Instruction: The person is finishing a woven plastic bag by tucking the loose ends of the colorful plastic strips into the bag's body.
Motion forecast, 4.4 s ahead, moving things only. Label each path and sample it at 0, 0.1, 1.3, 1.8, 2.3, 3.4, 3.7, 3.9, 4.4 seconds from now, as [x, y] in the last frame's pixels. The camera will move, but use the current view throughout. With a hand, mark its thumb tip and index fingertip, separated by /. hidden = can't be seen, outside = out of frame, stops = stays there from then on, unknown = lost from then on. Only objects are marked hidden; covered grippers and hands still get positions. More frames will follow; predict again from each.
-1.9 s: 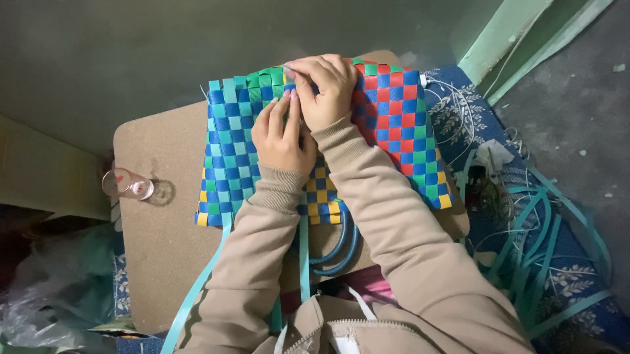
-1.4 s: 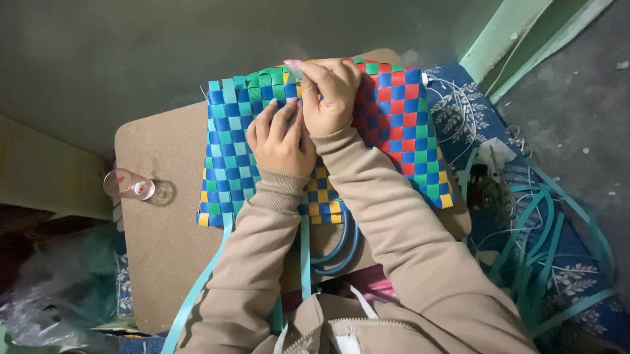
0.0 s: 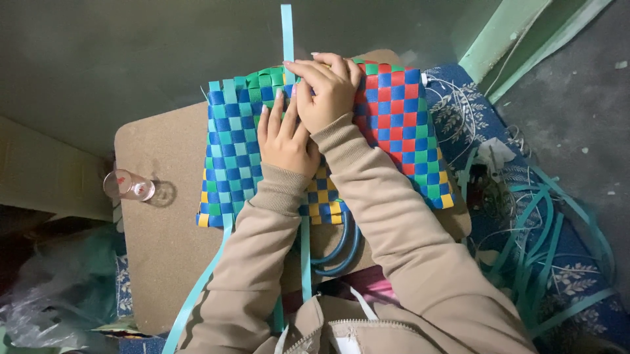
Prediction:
light blue plastic strip: [301, 162] [301, 165] [301, 166] [300, 170] [300, 178] [303, 192] [303, 194] [302, 194] [302, 188]
left hand: [312, 127]/[312, 103] [312, 127]/[312, 104] [312, 129]/[314, 119] [316, 231]/[298, 222] [330, 283]/[323, 298] [338, 325]/[321, 336] [343, 329]/[323, 339] [343, 328]/[331, 338] [342, 328]/[333, 331]
right hand: [304, 77]/[286, 67] [305, 78]/[287, 66] [303, 76]/[280, 51] [303, 76]/[284, 58] [302, 77]/[283, 61] [294, 76]/[282, 60] [294, 75]/[282, 61] [294, 76]/[279, 65] [336, 62]/[323, 43]

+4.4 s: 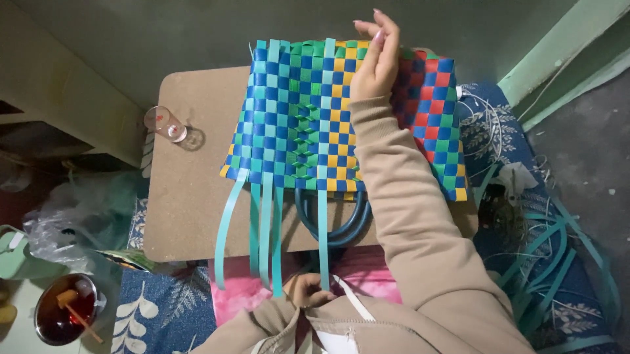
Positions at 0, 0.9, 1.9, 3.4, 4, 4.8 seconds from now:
teal plastic strip: hidden hidden hidden [532, 214] [515, 249] [537, 285]
left hand: [333, 296]/[325, 298] [332, 293]/[327, 294] [315, 301]/[314, 299] [222, 241]/[214, 208] [225, 226]/[220, 208] [229, 231]/[224, 213]
right hand: [382, 36]/[375, 16] [371, 50]/[327, 47] [387, 68]/[353, 36] [522, 245]/[528, 238] [532, 256]/[540, 249] [500, 275]/[518, 278]

